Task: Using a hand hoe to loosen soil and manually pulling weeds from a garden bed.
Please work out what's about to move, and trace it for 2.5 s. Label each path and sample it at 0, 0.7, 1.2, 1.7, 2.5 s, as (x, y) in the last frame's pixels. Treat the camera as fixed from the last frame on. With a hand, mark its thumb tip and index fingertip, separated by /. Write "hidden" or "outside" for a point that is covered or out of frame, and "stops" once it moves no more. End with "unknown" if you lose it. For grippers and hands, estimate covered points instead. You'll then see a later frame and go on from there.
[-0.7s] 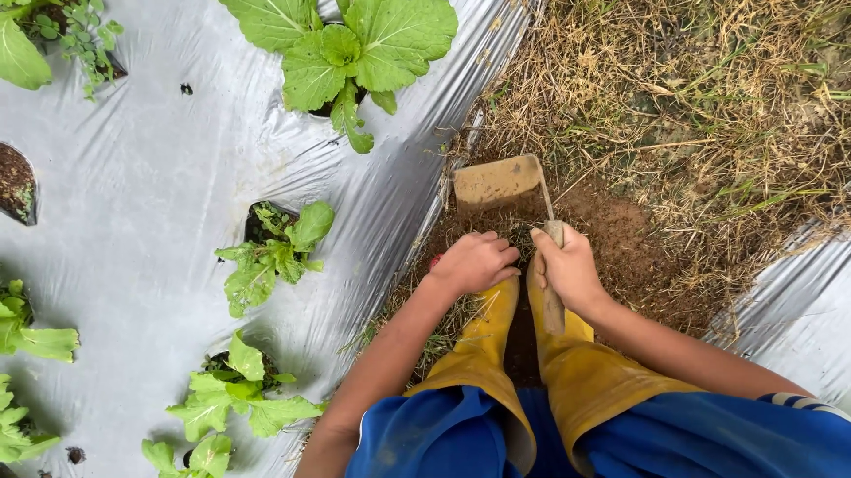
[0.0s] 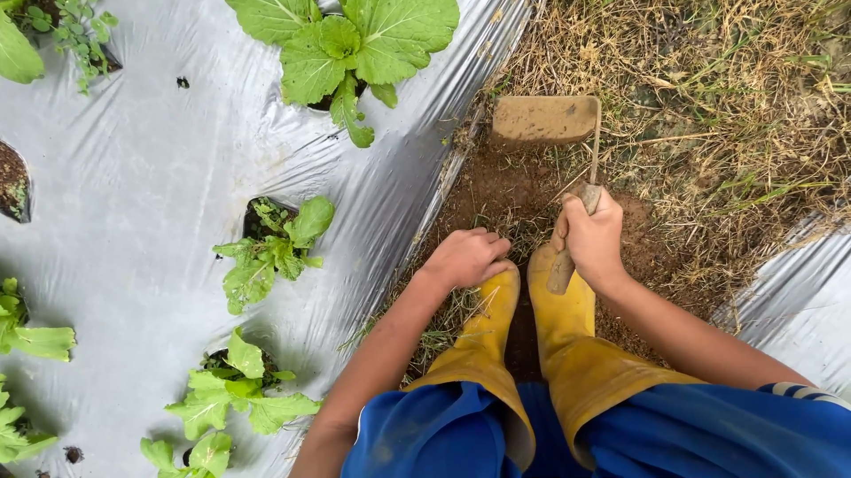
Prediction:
hand hoe with wooden handle: (593, 159) (623, 165) (655, 188) (715, 232) (693, 302)
left hand: (511, 268)/(499, 258) (506, 254)/(488, 248) (533, 245)/(543, 230) (602, 252)/(614, 237) (570, 270)/(582, 265)
right hand: (568, 196)/(567, 213) (593, 203)/(589, 212) (624, 215)/(619, 222) (679, 251)/(675, 255) (662, 317)/(666, 321)

